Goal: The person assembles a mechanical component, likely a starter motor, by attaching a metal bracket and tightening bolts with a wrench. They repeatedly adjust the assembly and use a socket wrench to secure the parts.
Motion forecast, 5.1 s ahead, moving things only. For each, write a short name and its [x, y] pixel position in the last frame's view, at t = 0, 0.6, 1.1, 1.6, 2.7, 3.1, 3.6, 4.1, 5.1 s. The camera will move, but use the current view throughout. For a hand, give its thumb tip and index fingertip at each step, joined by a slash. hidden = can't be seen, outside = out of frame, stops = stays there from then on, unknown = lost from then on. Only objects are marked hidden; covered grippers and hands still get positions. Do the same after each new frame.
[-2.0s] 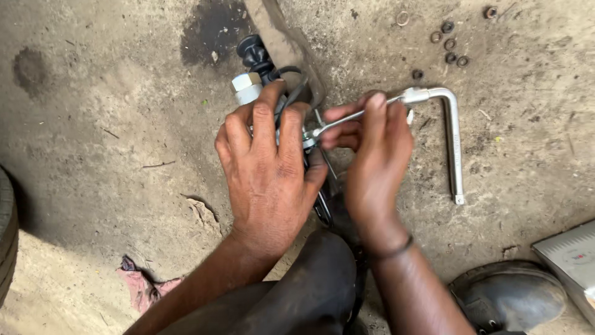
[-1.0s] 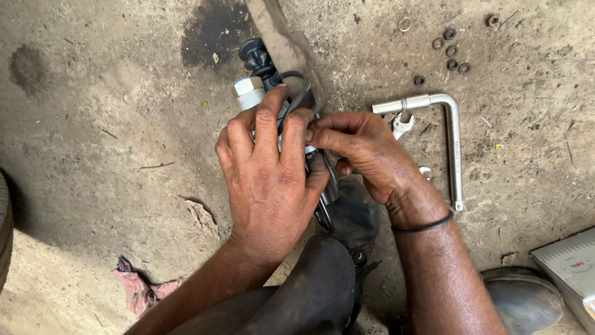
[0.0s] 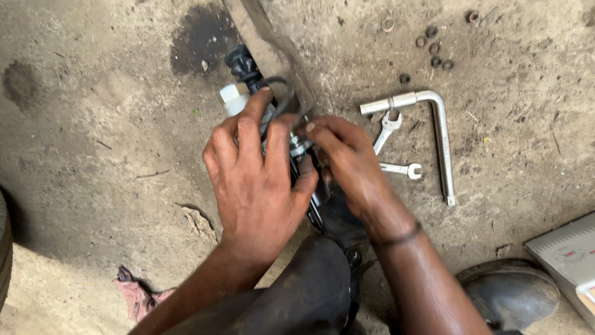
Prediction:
silver and black clutch booster: [281, 149] [281, 151] [288, 158] [282, 157] [276, 159] [279, 157] [280, 144] [292, 146] [341, 88]
dirty metal mounting bracket: [270, 56] [270, 56] [270, 56] [270, 56] [259, 58] [262, 56] [257, 48] [249, 47] [260, 85]
left hand: [310, 170]/[288, 117] [237, 79]/[231, 88] [293, 128]/[293, 118] [276, 91]/[267, 98] outside outside outside outside outside
right hand: [313, 131]/[305, 135] [309, 170]/[315, 167] [307, 171]/[318, 164] [302, 187]/[333, 158] [306, 220]/[315, 177] [306, 216]/[315, 178] [305, 177]/[320, 176] [337, 180]/[326, 138] [393, 98]/[351, 114]

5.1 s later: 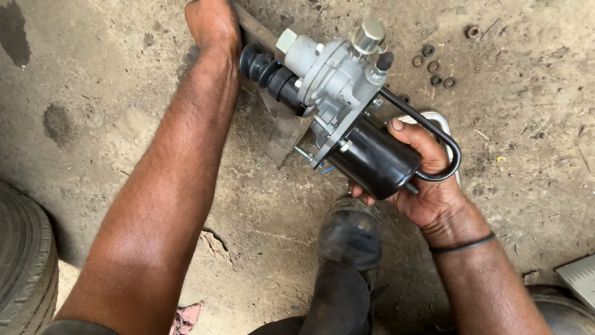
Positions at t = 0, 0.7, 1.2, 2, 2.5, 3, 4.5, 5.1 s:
silver and black clutch booster: [346, 114] [341, 103] [325, 156] [313, 162] [323, 155] [321, 148] [339, 117] [332, 118]
dirty metal mounting bracket: [274, 107] [273, 107] [256, 69] [268, 85] [264, 80] [255, 72] [282, 53] [279, 55]
left hand: outside outside [190, 1]/[199, 20] [201, 23]/[203, 34] [211, 10]/[212, 25] [199, 9]/[203, 23] [208, 9]/[225, 13] [199, 7]/[213, 14]
right hand: [397, 121]/[358, 136] [390, 122]/[354, 127] [370, 181]/[362, 141] [364, 188]/[359, 138] [384, 157]/[361, 139] [391, 141]/[362, 129] [425, 114]/[372, 121] [423, 121]/[368, 132]

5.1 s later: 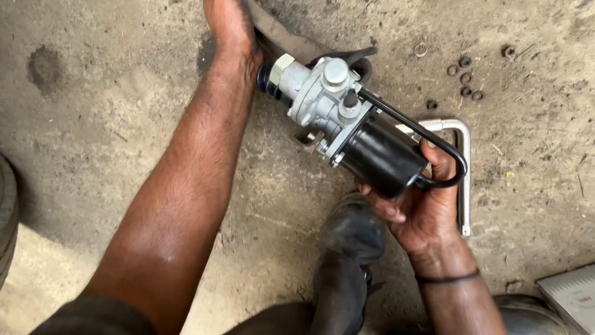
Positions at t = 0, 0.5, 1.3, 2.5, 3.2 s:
silver and black clutch booster: [346, 121] [347, 125] [336, 130] [300, 158] [310, 153]
dirty metal mounting bracket: [293, 45] [282, 54] [264, 53] [261, 79] [269, 65]
left hand: outside outside/[240, 2] outside/[211, 3] [185, 22]/[191, 33] outside/[189, 5]
right hand: [434, 138]/[376, 139] [438, 136]/[377, 139] [430, 138]/[366, 138] [311, 208]/[351, 118] [328, 193]/[360, 122]

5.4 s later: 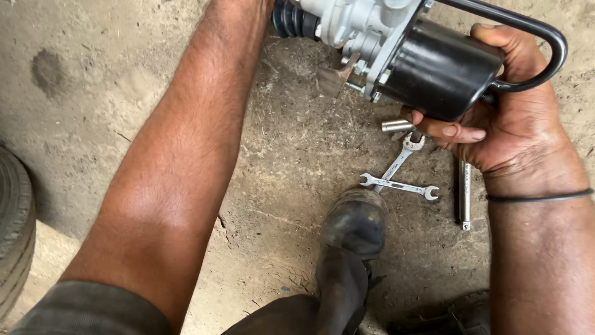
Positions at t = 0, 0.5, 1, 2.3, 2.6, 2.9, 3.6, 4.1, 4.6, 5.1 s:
silver and black clutch booster: [395, 42] [392, 33] [378, 23] [403, 25] [405, 18] [393, 27] [389, 34] [389, 49] [388, 53] [403, 42]
dirty metal mounting bracket: hidden hidden [322, 64] [328, 40] [329, 32] [320, 40] [317, 54] [323, 62] [326, 56] [295, 55]
right hand: [486, 26]/[422, 46] outside/[415, 39] outside/[458, 17] [491, 35]/[442, 40] [496, 26]/[447, 31] [493, 35]/[451, 41] [495, 32]/[463, 39] [474, 55]/[440, 61] [472, 65]/[445, 64] [481, 54]/[439, 54]

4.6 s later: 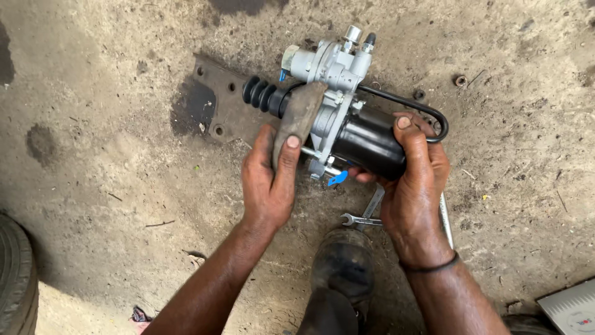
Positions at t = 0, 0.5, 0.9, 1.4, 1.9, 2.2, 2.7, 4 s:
silver and black clutch booster: [339, 112] [347, 106] [330, 109] [314, 145] [305, 167] [301, 167] [291, 187] [289, 191]
dirty metal mounting bracket: [288, 116] [260, 119] [273, 110] [236, 52] [241, 74] [245, 78] [249, 100] [248, 101]
left hand: [291, 142]/[294, 145] [272, 133]/[292, 139] [250, 132]/[264, 143] [248, 159]/[270, 154] [240, 169]/[260, 170] [237, 166]/[259, 170] [208, 126]/[228, 133] [243, 123]/[264, 141]
right hand: [405, 121]/[390, 116] [405, 117]/[381, 110] [395, 149]/[401, 120] [338, 198]/[373, 153] [325, 224]/[349, 160] [324, 227]/[354, 157] [333, 239]/[345, 157] [338, 239]/[341, 164]

